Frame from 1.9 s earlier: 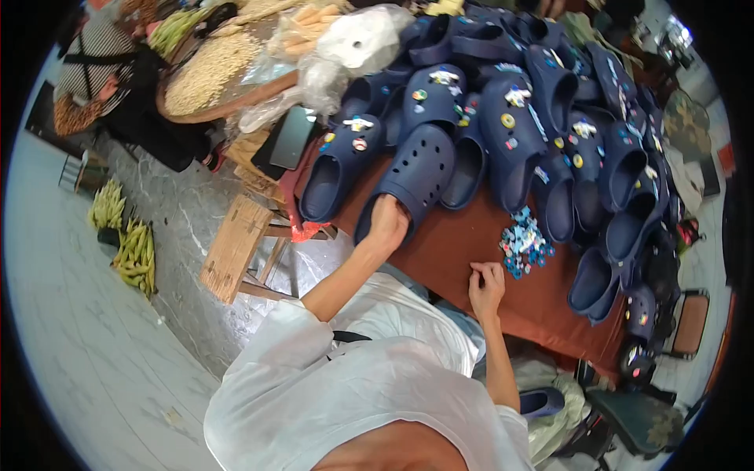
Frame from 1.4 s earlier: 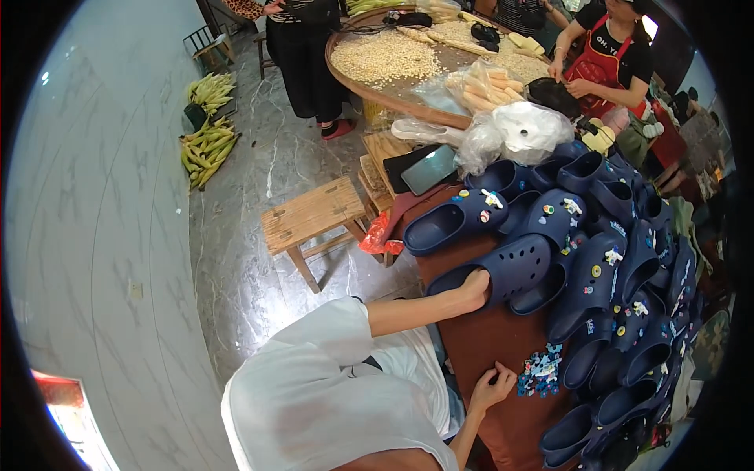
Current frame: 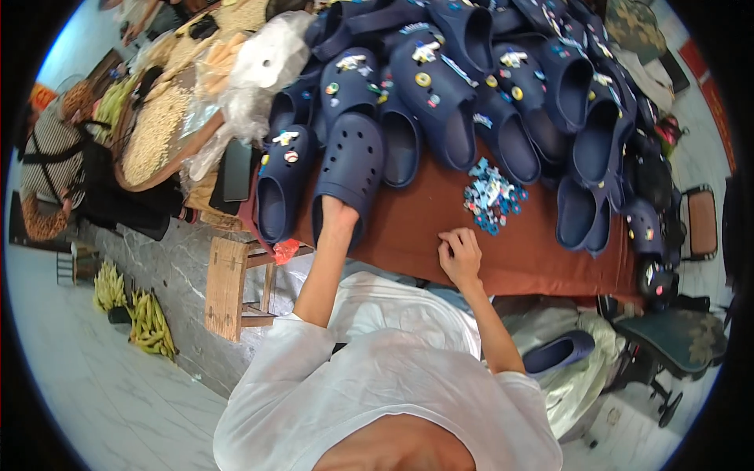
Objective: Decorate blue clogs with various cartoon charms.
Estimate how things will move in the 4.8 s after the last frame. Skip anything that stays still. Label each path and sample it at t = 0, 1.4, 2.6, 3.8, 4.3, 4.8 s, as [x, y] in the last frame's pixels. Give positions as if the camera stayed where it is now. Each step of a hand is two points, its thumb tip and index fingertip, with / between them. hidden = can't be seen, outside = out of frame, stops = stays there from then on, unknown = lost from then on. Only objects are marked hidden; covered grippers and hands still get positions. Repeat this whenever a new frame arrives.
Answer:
navy blue clog: [349, 177] hidden hidden hidden hidden [409, 243]
white cartoon dog charm: hidden [497, 192] [438, 203] stops
right hand: [447, 241]/[444, 236] [495, 202]/[503, 192] [442, 202]/[440, 193] [439, 203]/[444, 195] stops

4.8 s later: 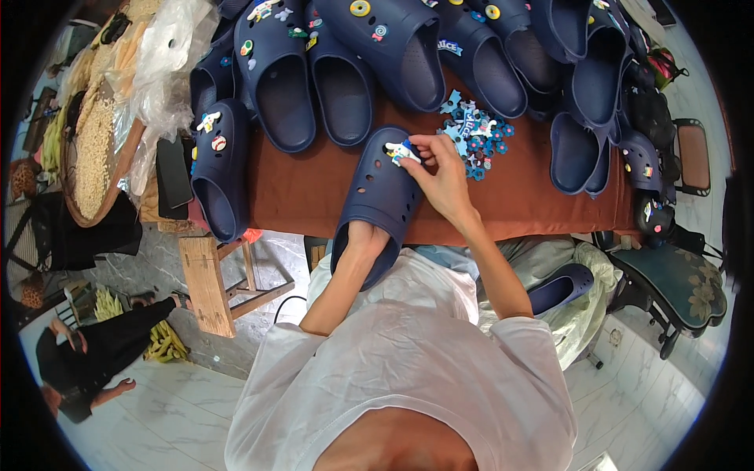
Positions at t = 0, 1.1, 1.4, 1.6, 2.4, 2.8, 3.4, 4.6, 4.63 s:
blue flower charm: hidden [459, 166] [467, 173] [468, 174] [427, 182] [423, 185] [421, 186] [421, 180] [421, 179]
left hand: [365, 180]/[385, 168] [365, 172]/[384, 158] [368, 180]/[385, 168] [373, 193]/[386, 180] [403, 206]/[400, 183] [405, 210]/[398, 185] [405, 216]/[398, 186] [378, 205]/[387, 188] [376, 203]/[386, 187]
right hand: [406, 160]/[413, 141] [465, 174]/[464, 165] [473, 181]/[474, 174] [463, 182]/[472, 171] [437, 183]/[431, 175] [430, 186]/[424, 180] [424, 186]/[425, 180] [458, 166]/[463, 157] [456, 164]/[462, 156]

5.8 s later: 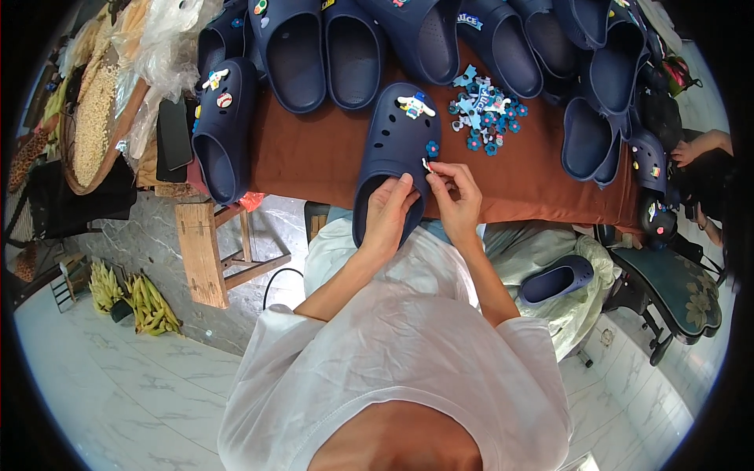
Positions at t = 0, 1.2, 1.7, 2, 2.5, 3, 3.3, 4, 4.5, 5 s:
white cartoon dog charm: [415, 106] [414, 105] [416, 104] [412, 104] [415, 106] [424, 108] [433, 115] [451, 124] stops
red and white bone charm: [426, 166] [423, 166] [423, 165] [424, 167] [427, 169] [431, 174] [431, 181] hidden hidden hidden
pink and blue lollipop charm: hidden hidden hidden hidden [495, 140] [496, 139] [468, 139] [421, 156] [418, 159] [402, 153]
left hand: [403, 175]/[415, 181] [400, 174]/[413, 183] [399, 175]/[413, 174] [381, 168]/[395, 164] [356, 153]/[386, 149] [375, 152]/[390, 144] [382, 157]/[397, 145] [401, 163]/[412, 149] [407, 167]/[410, 152] [402, 161]/[402, 148]
right hand: [431, 177]/[432, 166] [431, 185]/[429, 166] [427, 200]/[429, 167] [451, 182]/[449, 165] [493, 141]/[502, 139] [495, 140]/[500, 138] [469, 144]/[472, 137] [427, 156]/[423, 149] [423, 159]/[423, 154] [409, 156]/[409, 155]

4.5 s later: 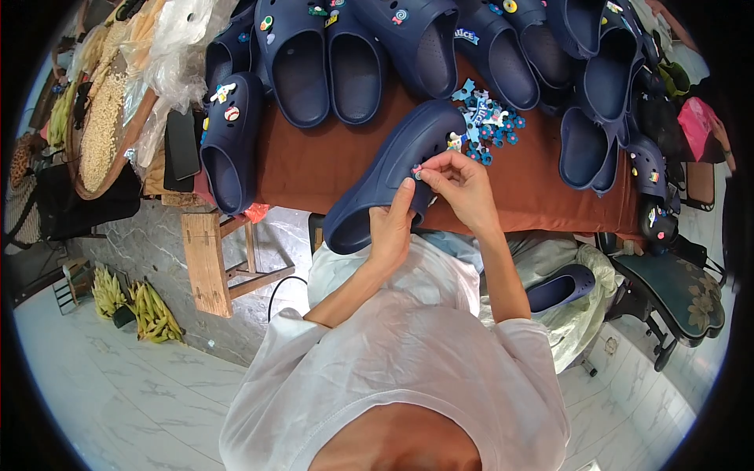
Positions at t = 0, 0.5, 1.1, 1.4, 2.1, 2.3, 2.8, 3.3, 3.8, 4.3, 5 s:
navy blue clog: [392, 175] [390, 170] [390, 166] [391, 164] [404, 177] [401, 177] [397, 178] [394, 178] [390, 179] [380, 189] [377, 184]
white cartoon dog charm: [455, 141] [451, 142] [438, 135] [433, 132] [435, 137] [434, 135] [435, 134] [436, 129] [446, 133] hidden hidden
pink and blue lollipop charm: [418, 172] [403, 167] [384, 156] [377, 152] [384, 159] [384, 155] [386, 154] [387, 161] [400, 167] [406, 183] [391, 163]
small blue charm: hidden hidden hidden hidden hidden hidden [490, 140] [414, 139] [425, 146] [427, 162] [415, 148]
left hand: [407, 180]/[410, 166] [402, 174]/[403, 162] [387, 158]/[389, 155] [380, 151]/[384, 150] [376, 159]/[391, 158] [373, 158]/[389, 156] [398, 164]/[403, 151] [408, 182]/[413, 157] [420, 196]/[416, 168] [419, 209]/[417, 192] [412, 189]/[414, 175]
right hand: [423, 172]/[423, 168] [409, 170]/[410, 169] [406, 187]/[403, 163] [408, 188]/[403, 171] [497, 158]/[496, 146] [492, 152]/[490, 140] [489, 148]/[490, 139] [419, 147]/[419, 137] [428, 151]/[429, 142] [430, 162]/[432, 159] [419, 150]/[422, 147]

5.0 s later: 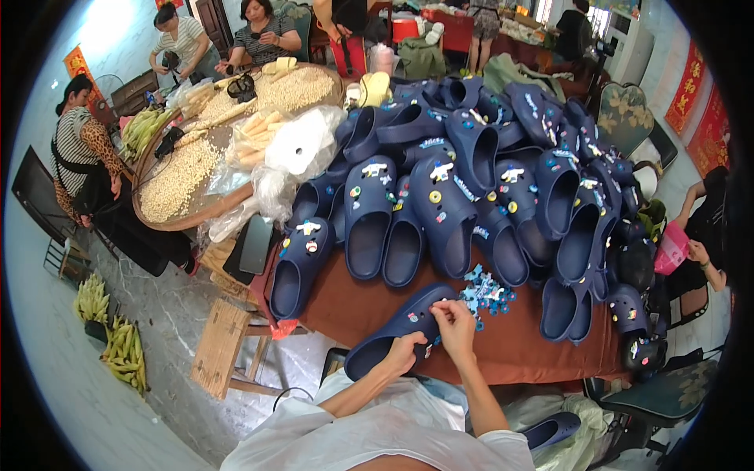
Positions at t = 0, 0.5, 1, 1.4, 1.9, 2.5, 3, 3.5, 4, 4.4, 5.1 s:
left hand: [424, 338]/[427, 329] [423, 328]/[429, 317] [423, 322]/[426, 312] [423, 327]/[427, 316] [424, 327]/[428, 315] [425, 327]/[429, 316] [426, 327]/[431, 317] [427, 328]/[434, 318] [428, 328]/[434, 317] [429, 329]/[433, 318] [433, 334]/[437, 332]

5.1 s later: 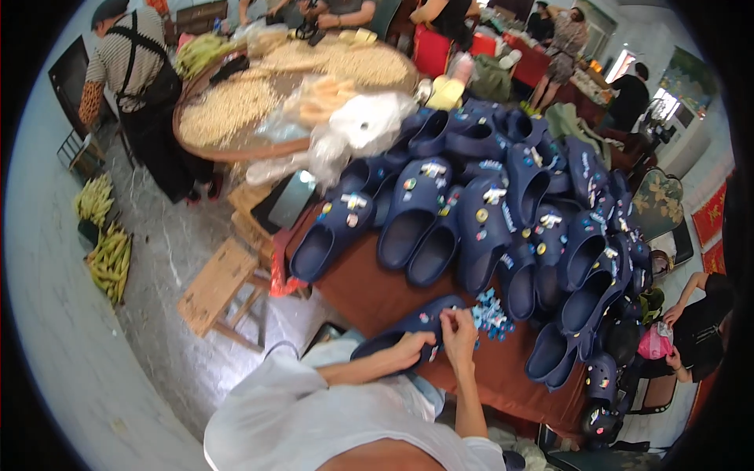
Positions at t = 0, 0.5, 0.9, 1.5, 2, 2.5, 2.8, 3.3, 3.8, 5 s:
navy blue clog: [408, 333] [387, 317] [363, 229] [368, 147] [373, 159] [367, 155] stops
white cartoon dog charm: hidden [429, 289] [391, 183] [392, 122] [394, 131] stops
blue flower charm: hidden [417, 324] [389, 215] hidden hidden hidden hidden hidden hidden hidden
red and white bone charm: [432, 352] [403, 334] [376, 225] [374, 149] stops
pink and blue lollipop charm: [423, 317] [383, 292] [368, 185] hidden hidden hidden hidden hidden hidden hidden
small blue charm: [443, 312] [409, 286] hidden hidden hidden hidden hidden hidden hidden hidden
left hand: [433, 339]/[437, 338] [396, 315]/[406, 297] [355, 208]/[374, 192] [361, 131]/[370, 131] [362, 136]/[368, 141] [340, 206]/[346, 196] [395, 306]/[403, 298] [435, 333]/[449, 329] [437, 336]/[453, 335] [250, 387]/[269, 400]
right hand: [444, 316]/[446, 313] [448, 329]/[450, 320] [431, 335]/[430, 327] [429, 341]/[429, 336] [428, 342]/[425, 338] [426, 344]/[425, 340] [435, 339]/[435, 335] [439, 323]/[444, 310] [307, 350]/[302, 339] [498, 450]/[515, 456]

